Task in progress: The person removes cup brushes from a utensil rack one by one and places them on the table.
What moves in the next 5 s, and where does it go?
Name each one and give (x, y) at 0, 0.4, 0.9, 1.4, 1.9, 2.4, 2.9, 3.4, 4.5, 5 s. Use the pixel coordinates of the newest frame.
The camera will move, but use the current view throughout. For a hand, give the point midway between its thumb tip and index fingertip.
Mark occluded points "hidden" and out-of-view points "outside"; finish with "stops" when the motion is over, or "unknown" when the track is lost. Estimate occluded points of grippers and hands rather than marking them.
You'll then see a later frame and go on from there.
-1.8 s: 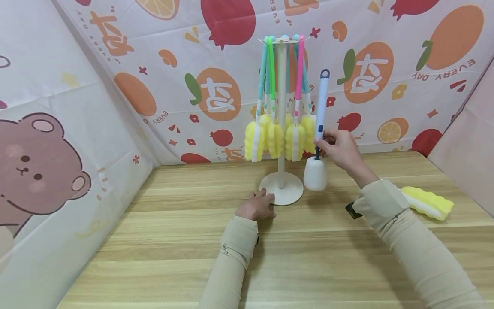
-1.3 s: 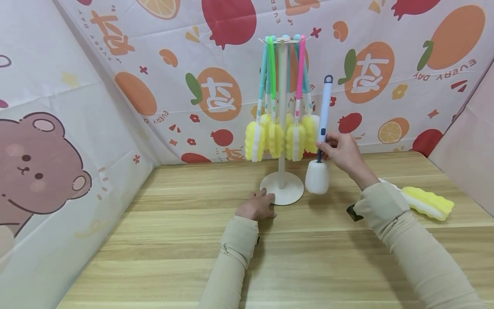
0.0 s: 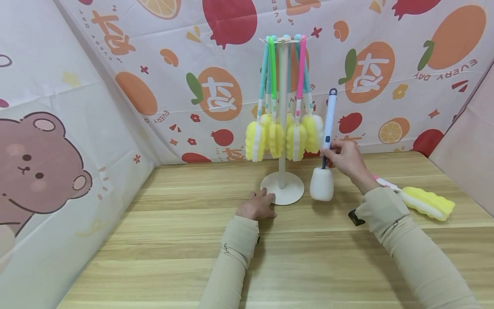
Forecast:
white sponge brush with blue handle: (326, 144) (327, 147) (327, 150) (327, 154) (327, 158) (326, 163) (325, 168) (321, 175) (315, 185) (312, 191)
right hand: (310, 151) (311, 154) (311, 156) (312, 159) (312, 163) (311, 167) (309, 173) (306, 178) (300, 187) (297, 192)

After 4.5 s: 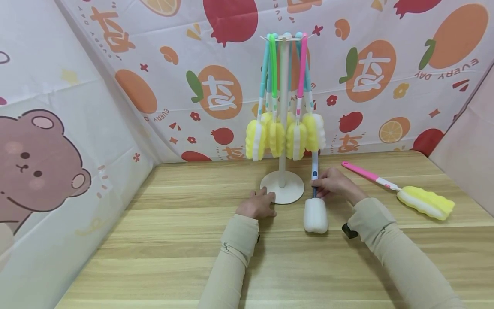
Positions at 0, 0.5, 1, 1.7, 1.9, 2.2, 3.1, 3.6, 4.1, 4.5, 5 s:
white sponge brush with blue handle: (315, 185) (312, 190) (311, 195) stops
right hand: (300, 187) (297, 191) (295, 195) (294, 199) (294, 199) (294, 199) (296, 200) (298, 195) (302, 191) (305, 181) (304, 176)

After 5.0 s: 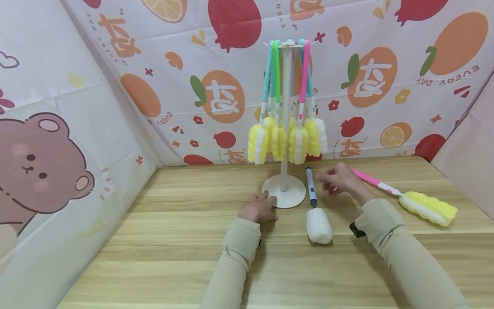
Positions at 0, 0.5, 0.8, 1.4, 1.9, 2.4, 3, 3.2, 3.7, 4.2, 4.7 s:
right hand: (306, 180) (307, 174) (307, 173) (305, 167) (306, 157) (305, 147) (303, 140) (302, 138) (300, 130) (297, 124) (295, 121)

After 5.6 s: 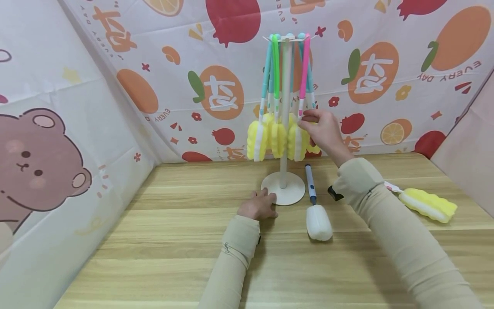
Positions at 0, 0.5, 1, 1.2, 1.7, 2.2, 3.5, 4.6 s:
yellow sponge brush with pink handle: (301, 100) (301, 102) (303, 103) (305, 104) (306, 104) (306, 105) (311, 103) (316, 108)
right hand: (288, 116) (286, 115) (288, 119) (288, 120) (290, 121) (290, 122) (295, 121) (299, 124)

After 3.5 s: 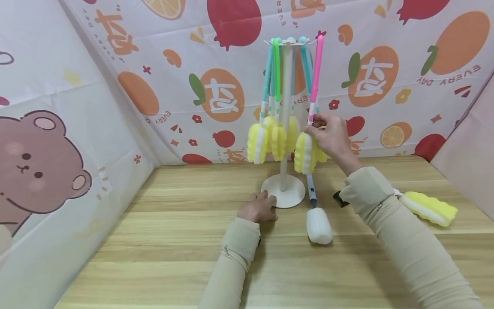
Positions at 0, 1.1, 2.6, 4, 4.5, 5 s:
yellow sponge brush with pink handle: (312, 106) (317, 111) (322, 120) (326, 131) (327, 135) (327, 138)
right hand: (295, 124) (300, 127) (306, 134) (312, 144) (314, 147) (314, 150)

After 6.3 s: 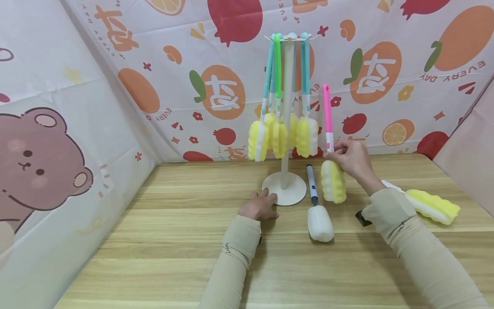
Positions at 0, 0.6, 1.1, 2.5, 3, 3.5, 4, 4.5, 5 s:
yellow sponge brush with pink handle: (330, 143) (330, 148) (331, 155) (332, 166) (335, 171) (335, 178) (334, 185) (334, 191) (336, 196)
right hand: (317, 154) (317, 158) (319, 162) (320, 172) (321, 176) (322, 185) (320, 190) (320, 197) (321, 200)

